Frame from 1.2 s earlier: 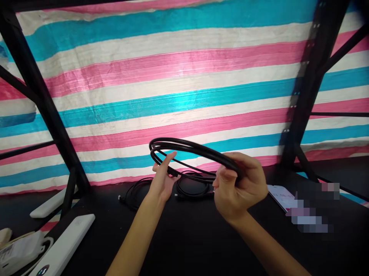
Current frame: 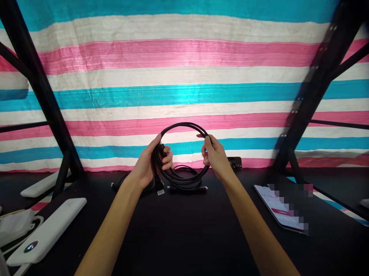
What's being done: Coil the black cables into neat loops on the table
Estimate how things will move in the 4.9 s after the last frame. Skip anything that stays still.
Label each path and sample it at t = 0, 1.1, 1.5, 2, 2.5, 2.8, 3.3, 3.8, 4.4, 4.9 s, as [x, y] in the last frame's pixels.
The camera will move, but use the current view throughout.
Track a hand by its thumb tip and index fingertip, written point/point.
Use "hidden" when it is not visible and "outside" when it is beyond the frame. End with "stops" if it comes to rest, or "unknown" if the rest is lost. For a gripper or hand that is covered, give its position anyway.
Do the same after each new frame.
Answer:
black coiled cable: [182, 156] [186, 158] [181, 169] [183, 178] stops
black coiled cable: [130, 184] [130, 184] [130, 184] [130, 184] [130, 184] [141, 182] [143, 181] [136, 151] [158, 144] [168, 152]
left hand: [164, 134]/[165, 153] [175, 150]/[177, 167] [180, 164]/[180, 177] [179, 180]/[172, 188] [143, 175]/[135, 170] [131, 177]/[129, 175] [133, 178]/[129, 174] [139, 150]/[138, 145] [146, 140]/[141, 134] [155, 141]/[149, 142]
right hand: [205, 136]/[196, 135] [200, 160]/[198, 159] [194, 171]/[196, 170] [198, 175]/[197, 173] [194, 166]/[194, 161] [192, 163]/[191, 159] [190, 164]/[189, 163] [188, 164]/[187, 164] [188, 144]/[178, 152] [191, 141]/[187, 136]

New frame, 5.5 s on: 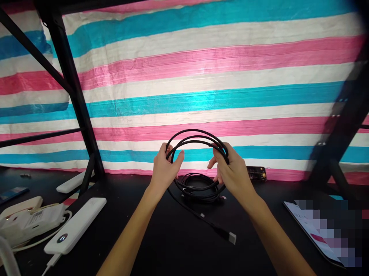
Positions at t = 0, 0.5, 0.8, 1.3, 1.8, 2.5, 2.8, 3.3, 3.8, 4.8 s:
black coiled cable: [196, 163] [189, 167] [183, 168] [184, 170] [185, 172] [190, 154] [187, 150] [192, 148] [185, 149] [183, 160]
left hand: [183, 152]/[174, 154] [177, 154]/[169, 156] [174, 153]/[162, 156] [166, 146]/[159, 154] [164, 145]/[154, 154] [132, 143]/[124, 149] [121, 147]/[116, 152] [110, 150]/[105, 156] [102, 154]/[96, 156] [121, 128]/[131, 136]
right hand: [214, 149]/[209, 146] [205, 154]/[201, 147] [199, 158]/[196, 159] [200, 158]/[195, 164] [198, 158]/[194, 166] [260, 133]/[250, 143] [259, 137]/[261, 147] [292, 141]/[299, 146] [317, 141]/[324, 144] [253, 137]/[238, 136]

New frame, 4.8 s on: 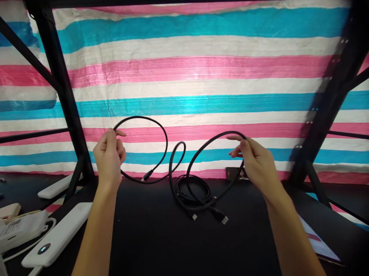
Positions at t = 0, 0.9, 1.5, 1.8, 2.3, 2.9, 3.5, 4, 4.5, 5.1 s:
black coiled cable: [178, 162] [189, 179] [196, 179] [189, 165] [217, 147] [193, 151] [188, 159] [189, 165] [192, 163] [198, 167]
left hand: [115, 129]/[125, 137] [164, 147]/[167, 157] [192, 159]/[191, 168] [165, 144]/[170, 152] [195, 162]/[189, 160] [179, 154]/[173, 168] [170, 153]/[152, 162] [175, 153]/[160, 164] [173, 153]/[164, 166] [184, 161]/[172, 173]
right hand: [241, 140]/[228, 139] [203, 155]/[199, 158] [205, 154]/[203, 146] [202, 152]/[209, 168] [238, 142]/[244, 172] [210, 146]/[212, 165] [209, 149]/[208, 147] [215, 144]/[222, 163] [229, 143]/[228, 164] [227, 141]/[212, 154]

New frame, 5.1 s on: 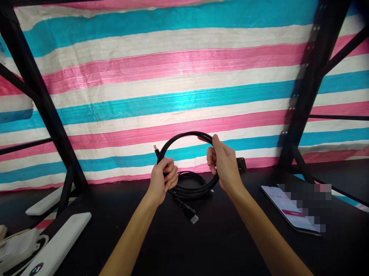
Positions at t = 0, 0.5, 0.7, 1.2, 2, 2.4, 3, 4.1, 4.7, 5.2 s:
black coiled cable: [189, 164] [191, 172] [191, 174] [187, 180] [192, 165] [184, 164] [189, 168] [190, 154] [194, 169] [166, 170]
left hand: [175, 159]/[164, 174] [178, 161]/[164, 174] [179, 161]/[164, 175] [178, 164]/[164, 175] [178, 159]/[167, 172] [168, 152]/[160, 173] [173, 157]/[166, 170] [175, 156]/[165, 174] [183, 161]/[168, 145] [154, 151]/[142, 165]
right hand: [214, 135]/[202, 149] [199, 145]/[192, 145] [198, 146]/[192, 148] [190, 153]/[187, 159] [206, 140]/[206, 150] [197, 143]/[197, 151] [199, 142]/[192, 157] [210, 140]/[226, 157] [194, 156]/[203, 165] [170, 167]/[187, 187]

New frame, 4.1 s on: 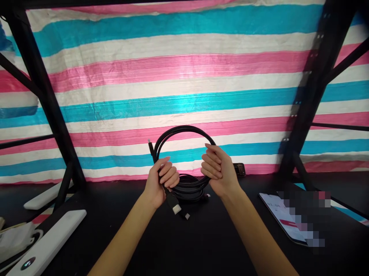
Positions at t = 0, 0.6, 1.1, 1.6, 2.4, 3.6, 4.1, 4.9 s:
black coiled cable: [185, 157] [189, 172] [160, 172] [173, 167] [189, 155] [181, 179] stops
left hand: [170, 158]/[159, 175] [178, 164]/[164, 146] [150, 152]/[137, 165] [161, 155]/[149, 168] [181, 164]/[182, 168] [183, 181]/[186, 187] [168, 166]/[161, 174] [176, 176]/[164, 181]
right hand: [205, 143]/[220, 162] [189, 159]/[197, 169] [164, 169]/[180, 190] [185, 155]/[199, 176] [200, 164]/[211, 189] [170, 166]/[188, 183] [189, 150]/[188, 155] [170, 173]/[178, 170]

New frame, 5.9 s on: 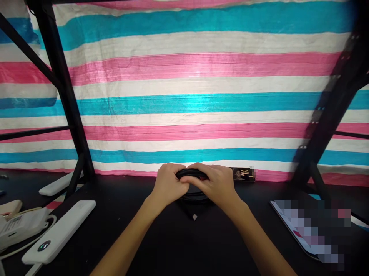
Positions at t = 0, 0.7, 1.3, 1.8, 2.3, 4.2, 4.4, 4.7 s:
black coiled cable: [193, 178] [192, 180] [191, 179] [198, 171] [189, 163] [193, 184] stops
left hand: [184, 181]/[182, 184] [183, 185]/[184, 189] [182, 184]/[184, 187] [182, 161]/[177, 154] [177, 157]/[171, 171] [173, 171]/[168, 166] [161, 170]/[159, 171] [156, 198]/[153, 204]
right hand: [183, 174]/[188, 171] [180, 178]/[191, 174] [180, 178]/[192, 173] [206, 151]/[207, 154] [209, 148]/[202, 154] [210, 177]/[215, 183] unknown

